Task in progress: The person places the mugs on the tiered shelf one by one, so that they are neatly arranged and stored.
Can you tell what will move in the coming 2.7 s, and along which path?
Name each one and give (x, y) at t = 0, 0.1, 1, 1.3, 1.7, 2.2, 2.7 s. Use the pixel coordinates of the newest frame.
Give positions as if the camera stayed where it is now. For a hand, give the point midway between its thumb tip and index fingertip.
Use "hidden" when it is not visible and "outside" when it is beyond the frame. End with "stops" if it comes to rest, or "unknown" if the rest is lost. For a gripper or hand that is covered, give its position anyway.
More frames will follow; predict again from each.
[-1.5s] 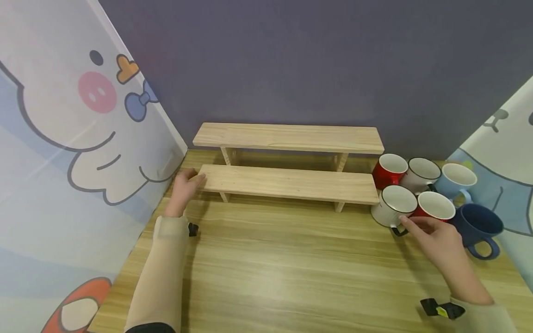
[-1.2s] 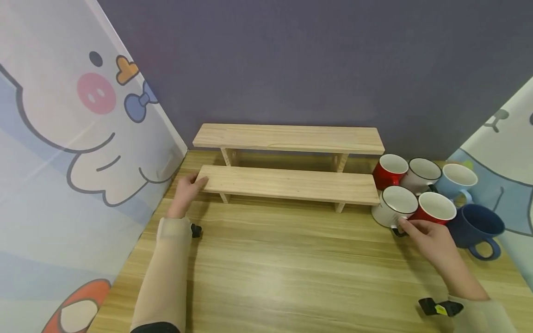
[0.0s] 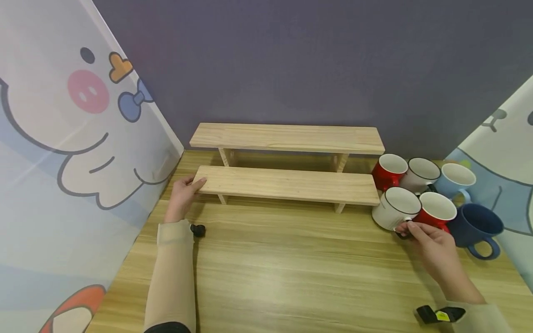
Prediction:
white mug with black rim and handle: (396, 208) (399, 208) (395, 161) (379, 144) (359, 125) (345, 121) (345, 120)
right hand: (409, 227) (412, 227) (406, 181) (386, 158) (361, 133) (344, 126) (344, 127)

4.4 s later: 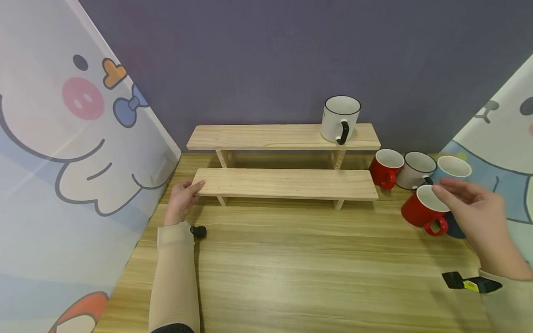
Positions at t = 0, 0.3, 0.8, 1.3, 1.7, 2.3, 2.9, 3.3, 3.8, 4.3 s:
red mug with white inside: (426, 207) (426, 207) (426, 207) (429, 208) (429, 208) (429, 205) (411, 193) (381, 184) (341, 178) (304, 161)
right hand: (445, 187) (455, 205) (452, 224) (443, 225) (440, 225) (440, 220) (426, 212) (400, 203) (359, 193) (316, 172)

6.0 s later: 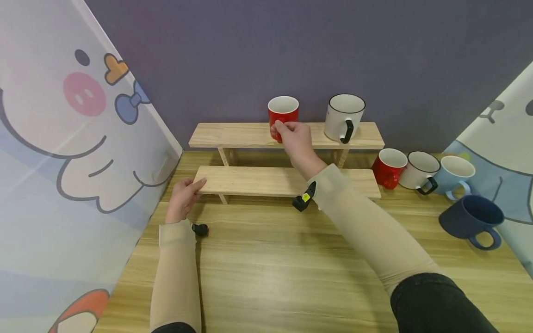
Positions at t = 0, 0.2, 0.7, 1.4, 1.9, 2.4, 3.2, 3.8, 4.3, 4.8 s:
dark blue mug: (472, 217) (472, 217) (472, 217) (472, 217) (472, 217) (472, 217) (472, 217) (472, 217) (472, 217) (482, 227)
right hand: (274, 121) (274, 122) (275, 123) (292, 122) (329, 131) (372, 147) (455, 174) (528, 210) (499, 232) (488, 235)

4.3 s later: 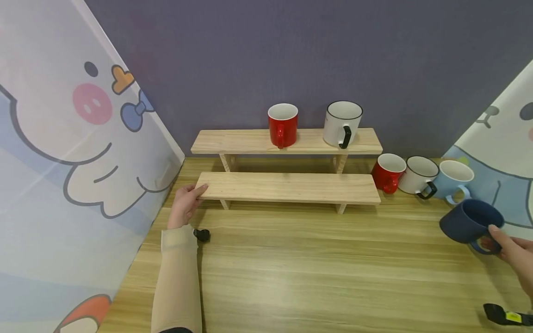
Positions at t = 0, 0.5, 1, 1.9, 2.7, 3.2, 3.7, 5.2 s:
dark blue mug: (471, 222) (469, 221) (461, 218) (420, 195) (345, 190) (294, 184) (244, 163) (226, 123)
right hand: (499, 235) (488, 238) (483, 237) (443, 217) (365, 209) (308, 200) (249, 174) (211, 133)

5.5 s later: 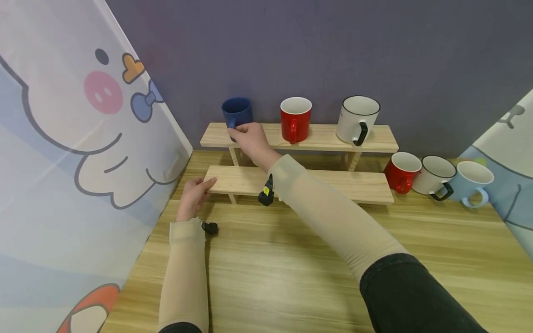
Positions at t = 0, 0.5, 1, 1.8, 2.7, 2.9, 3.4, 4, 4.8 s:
right hand: (225, 129) (237, 129) (253, 127) (314, 132) (381, 147) (398, 151) (422, 161) (425, 175) (408, 180)

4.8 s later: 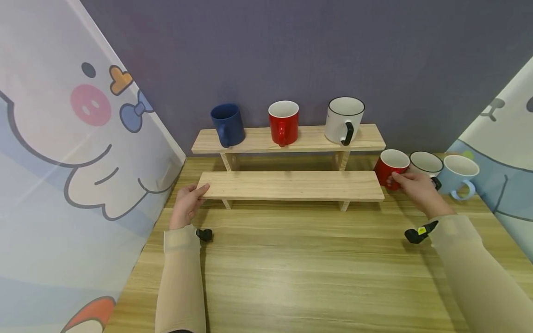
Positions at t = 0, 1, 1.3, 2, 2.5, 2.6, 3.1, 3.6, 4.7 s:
red mug with white inside: (391, 168) (397, 161) (400, 159) (403, 162) (386, 170) (381, 173) (352, 176) (345, 175) (346, 175)
right hand: (397, 177) (406, 168) (409, 165) (414, 173) (396, 184) (390, 185) (359, 187) (350, 187) (374, 182)

